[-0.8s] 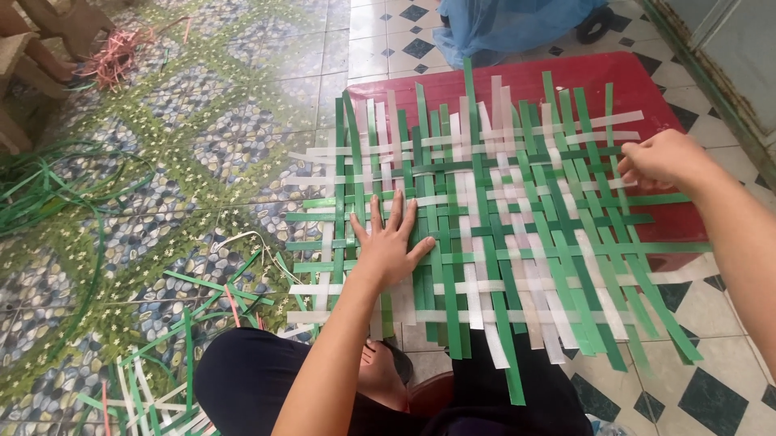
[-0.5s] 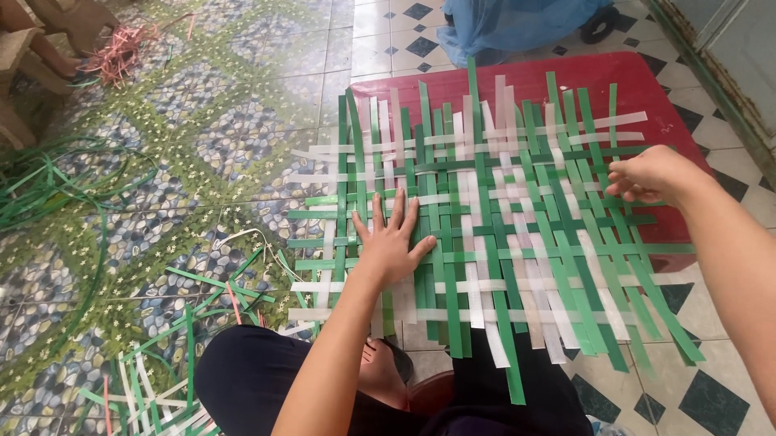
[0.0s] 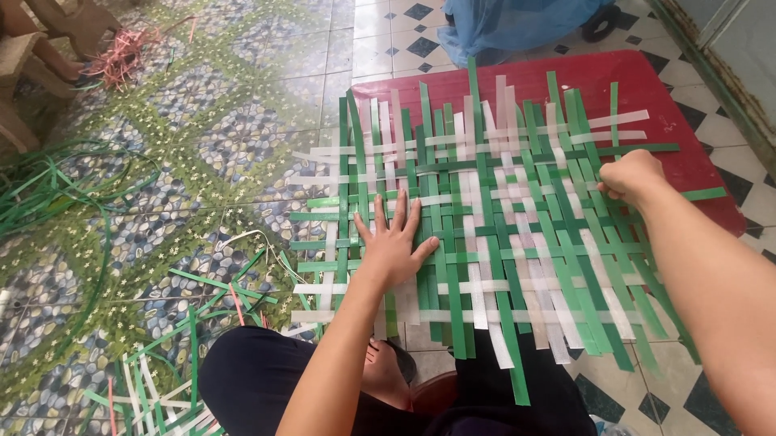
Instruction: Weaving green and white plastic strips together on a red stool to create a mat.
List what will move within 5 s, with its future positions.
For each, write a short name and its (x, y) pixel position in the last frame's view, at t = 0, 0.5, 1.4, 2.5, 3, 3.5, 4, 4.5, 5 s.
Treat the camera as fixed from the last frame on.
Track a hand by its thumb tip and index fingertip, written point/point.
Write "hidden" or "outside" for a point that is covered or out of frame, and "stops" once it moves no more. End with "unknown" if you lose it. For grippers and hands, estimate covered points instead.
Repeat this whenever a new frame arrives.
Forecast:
long green plastic strip: (632, 218) (639, 228) (634, 223) (628, 216) (626, 216) (628, 164) stops
left hand: (438, 236)/(418, 199) (438, 238)/(419, 199) (437, 238)/(417, 198) (439, 237)/(418, 199) (439, 237)/(418, 199) (439, 237)/(419, 198) (450, 242)/(412, 197) (460, 231)/(413, 192) (467, 246)/(417, 197)
right hand: (616, 179)/(604, 191) (637, 212)/(644, 228) (646, 190)/(642, 198) (634, 165)/(627, 164) (622, 173)/(609, 164) (666, 155)/(651, 144) (557, 231)/(582, 182) (552, 194)/(591, 168) (556, 193)/(593, 168)

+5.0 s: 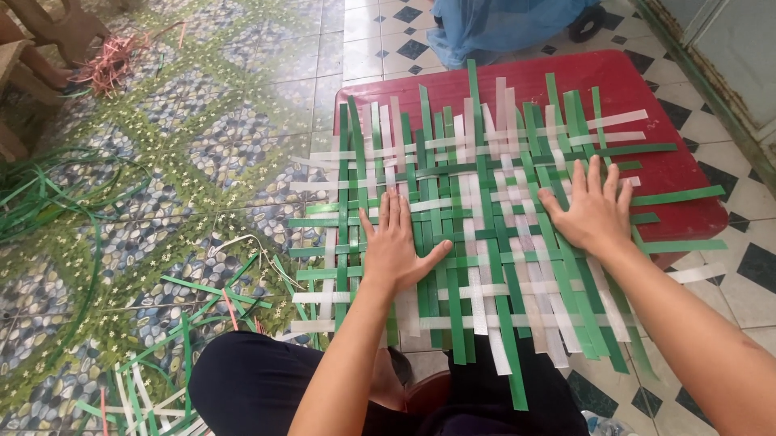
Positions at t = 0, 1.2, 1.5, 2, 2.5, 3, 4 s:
left hand: (453, 246)/(403, 198) (452, 241)/(403, 190) (452, 251)/(408, 192) (452, 239)/(403, 191) (448, 225)/(393, 188) (455, 248)/(406, 191) (455, 233)/(408, 185)
right hand: (539, 191)/(576, 166) (541, 192)/(577, 161) (545, 187)/(582, 160) (531, 198)/(573, 161) (527, 214)/(560, 166) (528, 197)/(573, 161) (527, 201)/(569, 157)

